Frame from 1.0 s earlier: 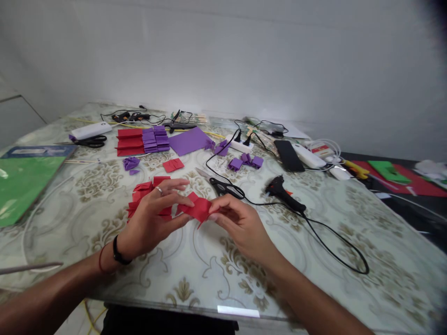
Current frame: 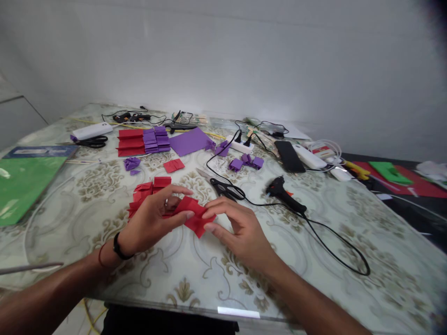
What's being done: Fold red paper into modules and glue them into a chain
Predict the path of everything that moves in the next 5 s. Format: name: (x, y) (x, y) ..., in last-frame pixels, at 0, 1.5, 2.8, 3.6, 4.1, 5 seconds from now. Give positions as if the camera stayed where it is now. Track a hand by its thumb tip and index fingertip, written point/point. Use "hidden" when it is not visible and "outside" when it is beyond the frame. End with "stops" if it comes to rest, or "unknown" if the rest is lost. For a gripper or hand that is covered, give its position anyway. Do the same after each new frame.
left hand: (192, 212)/(192, 197) (194, 213)/(197, 199) (189, 214)/(201, 216) (199, 221)/(191, 222) unknown
right hand: (202, 225)/(201, 220) (203, 214)/(203, 206) (203, 221)/(212, 194) (211, 218)/(201, 224) (207, 221)/(197, 224) (208, 219)/(209, 219)

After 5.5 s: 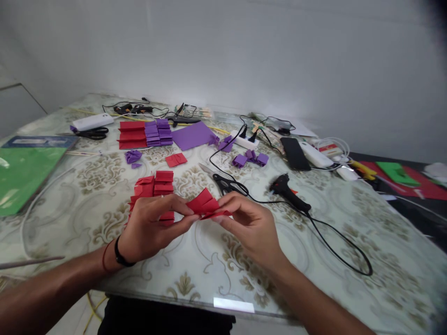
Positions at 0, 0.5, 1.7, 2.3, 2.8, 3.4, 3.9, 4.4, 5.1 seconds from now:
creased red paper: (206, 206) (206, 203) (206, 204) (206, 222) (205, 222) (205, 227) (203, 226) (193, 212) (205, 208)
left hand: (195, 215)/(192, 220) (193, 208)/(185, 199) (196, 218)/(192, 192) (195, 218)/(205, 216) (197, 222)/(208, 221) (195, 223)/(209, 227) (194, 223)/(205, 222) (199, 219)/(191, 227) (202, 209)/(202, 227)
right hand: (211, 215)/(218, 220) (212, 211)/(221, 218) (213, 213)/(223, 205) (213, 219)/(213, 220) (215, 221)/(208, 221) (217, 223)/(209, 226) (221, 222)/(213, 223) (205, 217)/(207, 220) (209, 211)/(215, 222)

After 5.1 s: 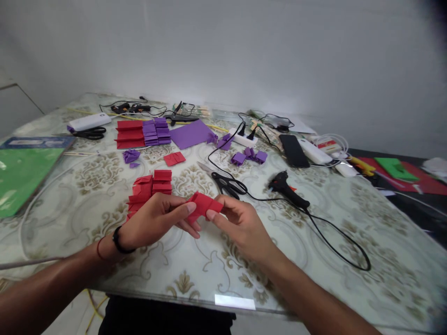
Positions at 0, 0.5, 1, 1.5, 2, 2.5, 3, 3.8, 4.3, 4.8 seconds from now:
creased red paper: (203, 207) (199, 207) (202, 208) (206, 210) (205, 209) (200, 208) (198, 199) (204, 195) (202, 206) (203, 214)
left hand: (200, 207)/(200, 226) (200, 216)/(197, 232) (201, 221)/(194, 233) (202, 221)/(195, 233) (201, 219)/(198, 234) (199, 220)/(195, 232) (193, 206)/(195, 226) (190, 206)/(192, 209) (199, 222)/(195, 207) (195, 225)/(195, 206)
right hand: (206, 209)/(213, 220) (200, 214)/(201, 216) (201, 212)/(203, 221) (202, 214)/(205, 223) (202, 215)/(206, 224) (199, 214)/(202, 224) (198, 217)/(205, 202) (208, 206)/(206, 204) (208, 220)/(203, 218) (206, 230)/(209, 229)

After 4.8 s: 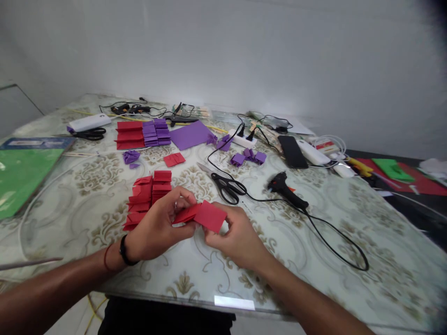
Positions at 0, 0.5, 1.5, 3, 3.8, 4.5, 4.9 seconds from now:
creased red paper: (203, 215) (200, 208) (206, 211) (211, 214) (201, 202) (198, 211) (199, 209)
left hand: (195, 226)/(195, 207) (194, 220)/(191, 203) (197, 223)/(194, 200) (191, 226)/(188, 206) (190, 208)/(194, 210) (196, 211)/(194, 225) (195, 202)/(206, 193)
right hand: (206, 230)/(209, 229) (211, 223)/(213, 226) (203, 224)/(201, 222) (206, 226)/(207, 226) (201, 222)/(199, 211) (201, 213)/(206, 227) (204, 211)/(209, 224)

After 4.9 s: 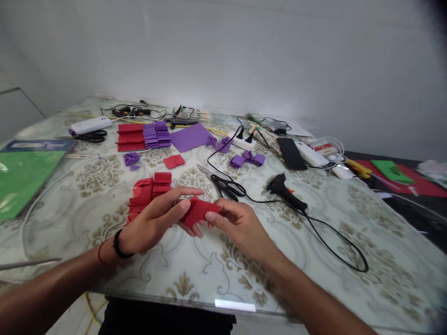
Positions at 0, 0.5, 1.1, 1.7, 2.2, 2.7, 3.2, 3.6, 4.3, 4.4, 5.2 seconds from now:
left hand: (194, 203)/(205, 195) (198, 216)/(200, 204) (192, 213)/(195, 207) (196, 221)/(194, 213) (196, 221)/(200, 221) (195, 219)/(195, 219) (196, 216)/(194, 216) (197, 217)/(196, 217) (197, 213)/(195, 213) (198, 215)/(196, 215) (194, 211)/(184, 211)
right hand: (203, 213)/(209, 225) (206, 220)/(196, 216) (203, 222)/(199, 224) (204, 225)/(202, 217) (207, 221)/(201, 216) (207, 216)/(204, 218) (206, 219)/(211, 202) (206, 216)/(205, 218) (218, 211)/(205, 217) (209, 218)/(202, 216) (209, 211)/(211, 227)

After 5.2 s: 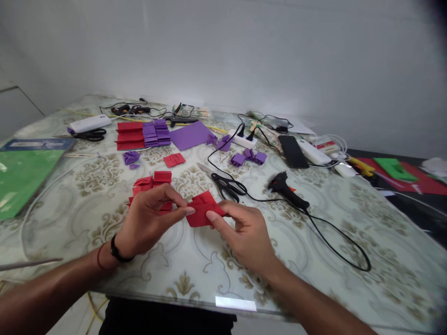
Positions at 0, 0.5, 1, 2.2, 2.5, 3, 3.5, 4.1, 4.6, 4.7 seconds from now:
left hand: (194, 210)/(184, 210) (189, 199)/(187, 191) (196, 212)/(193, 212) (196, 215)/(193, 215) (197, 218)/(195, 220) (193, 214)/(182, 213) (199, 215)/(192, 224) (201, 219)/(200, 218) (198, 221)/(205, 227) (198, 219)/(202, 226)
right hand: (209, 211)/(211, 226) (212, 213)/(206, 213) (209, 215)/(210, 215) (208, 215)/(203, 216) (209, 217)/(205, 217) (208, 217)/(209, 200) (205, 216)/(212, 227) (205, 218)/(204, 225) (205, 220)/(207, 229) (206, 217)/(209, 226)

